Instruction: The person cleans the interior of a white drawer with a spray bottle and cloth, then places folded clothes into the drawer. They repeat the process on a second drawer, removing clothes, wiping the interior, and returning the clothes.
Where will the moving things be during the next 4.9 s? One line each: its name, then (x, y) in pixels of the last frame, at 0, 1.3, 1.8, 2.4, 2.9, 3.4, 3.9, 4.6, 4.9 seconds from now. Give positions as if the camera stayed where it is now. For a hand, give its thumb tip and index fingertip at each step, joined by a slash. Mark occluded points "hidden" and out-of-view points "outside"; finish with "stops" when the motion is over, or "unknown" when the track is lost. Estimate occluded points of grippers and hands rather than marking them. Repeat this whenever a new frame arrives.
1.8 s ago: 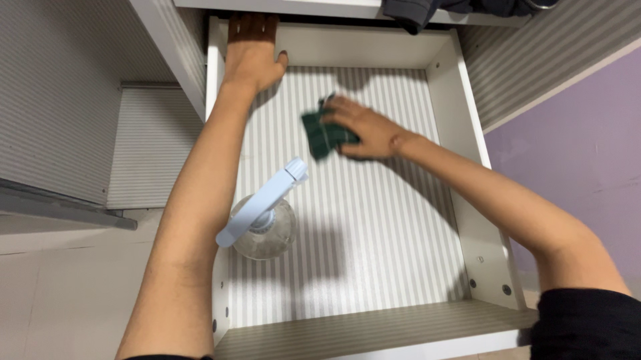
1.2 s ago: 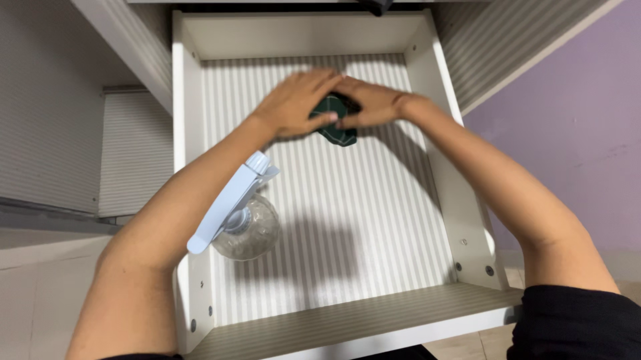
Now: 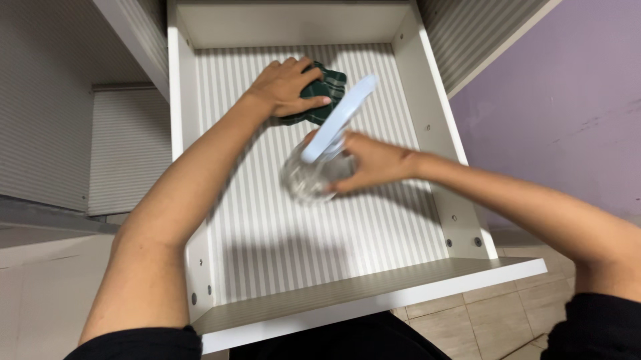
dark green checked cloth: (314, 94) (316, 117) (306, 106) (310, 106) (318, 103) (322, 107) (327, 114) (336, 124) (340, 124)
clear spray bottle with light blue trigger: (320, 163) (389, 49) stops
left hand: (326, 105)/(319, 78) (319, 116)/(318, 83) (275, 87)/(275, 65) (277, 87)/(277, 67) (281, 90)/(283, 61) (276, 102)/(278, 78) (265, 134)/(267, 109) (253, 147)/(254, 121) (251, 151)/(252, 126)
right hand: (328, 195)/(301, 149) (322, 108)/(325, 74) (293, 124)/(311, 75) (296, 122)/(315, 78) (306, 122)/(310, 80) (315, 125)/(309, 85) (310, 140)/(315, 99) (330, 146)/(322, 108) (335, 147)/(324, 112)

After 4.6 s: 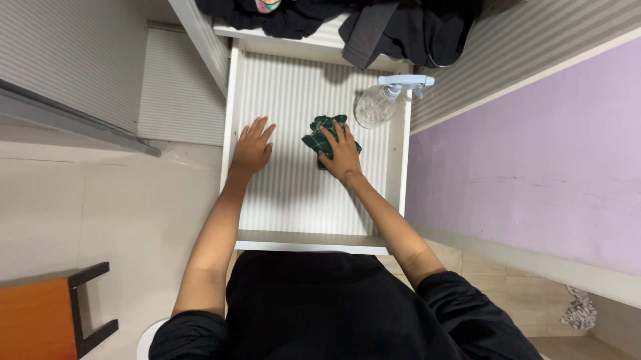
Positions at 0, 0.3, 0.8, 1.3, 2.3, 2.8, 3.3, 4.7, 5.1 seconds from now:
dark green checked cloth: (329, 140) (331, 142) (344, 141) (325, 167) (337, 157) (340, 149) (325, 169) (274, 112) (271, 108)
left hand: (269, 143)/(273, 124) (267, 145)/(271, 127) (271, 126)/(274, 118) (273, 128)/(276, 124) (277, 120)/(277, 119) (277, 123)/(275, 123) (317, 186)/(327, 156) (278, 127)/(282, 103) (281, 123)/(277, 94)
right hand: (321, 154)/(321, 127) (324, 156)/(322, 130) (335, 155)/(334, 131) (322, 180)/(323, 154) (325, 161)/(330, 141) (332, 153)/(331, 135) (359, 171)/(363, 160) (345, 172)/(349, 163) (345, 171)/(349, 163)

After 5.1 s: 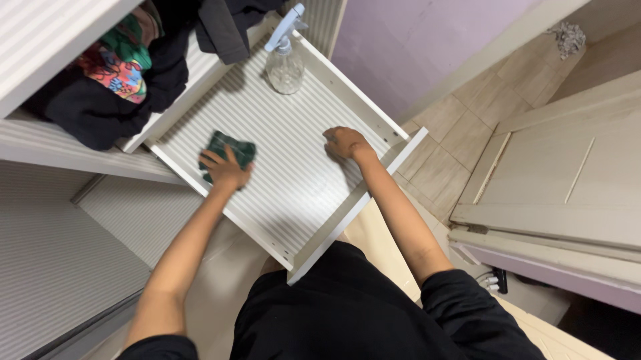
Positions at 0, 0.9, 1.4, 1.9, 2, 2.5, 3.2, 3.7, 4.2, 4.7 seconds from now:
dark green checked cloth: (227, 157) (298, 181) (292, 165) (273, 148) (297, 179) (278, 153) (243, 165) (262, 162) (274, 159) (275, 160)
left hand: (246, 160)/(221, 142) (312, 200)/(308, 175) (305, 187)/(308, 162) (288, 166)/(289, 142) (306, 202)/(315, 179) (295, 170)/(293, 146) (261, 174)/(242, 151) (270, 179)/(263, 145) (284, 178)/(276, 147) (279, 178)/(275, 148)

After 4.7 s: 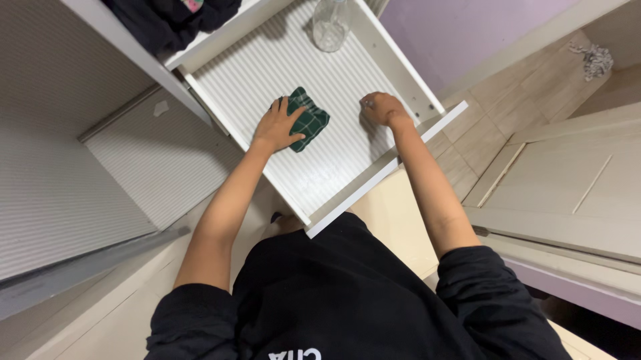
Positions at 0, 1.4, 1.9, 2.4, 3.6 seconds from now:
dark green checked cloth: (301, 119) (298, 132) (293, 129) (288, 106) (303, 82)
left hand: (302, 139)/(303, 107) (300, 149)/(299, 122) (298, 147)/(291, 120) (295, 118)/(288, 94) (285, 98)/(265, 76)
right hand: (366, 108)/(362, 101) (375, 120)/(369, 111) (377, 124)/(370, 119) (376, 126)/(372, 117) (318, 103)/(303, 76)

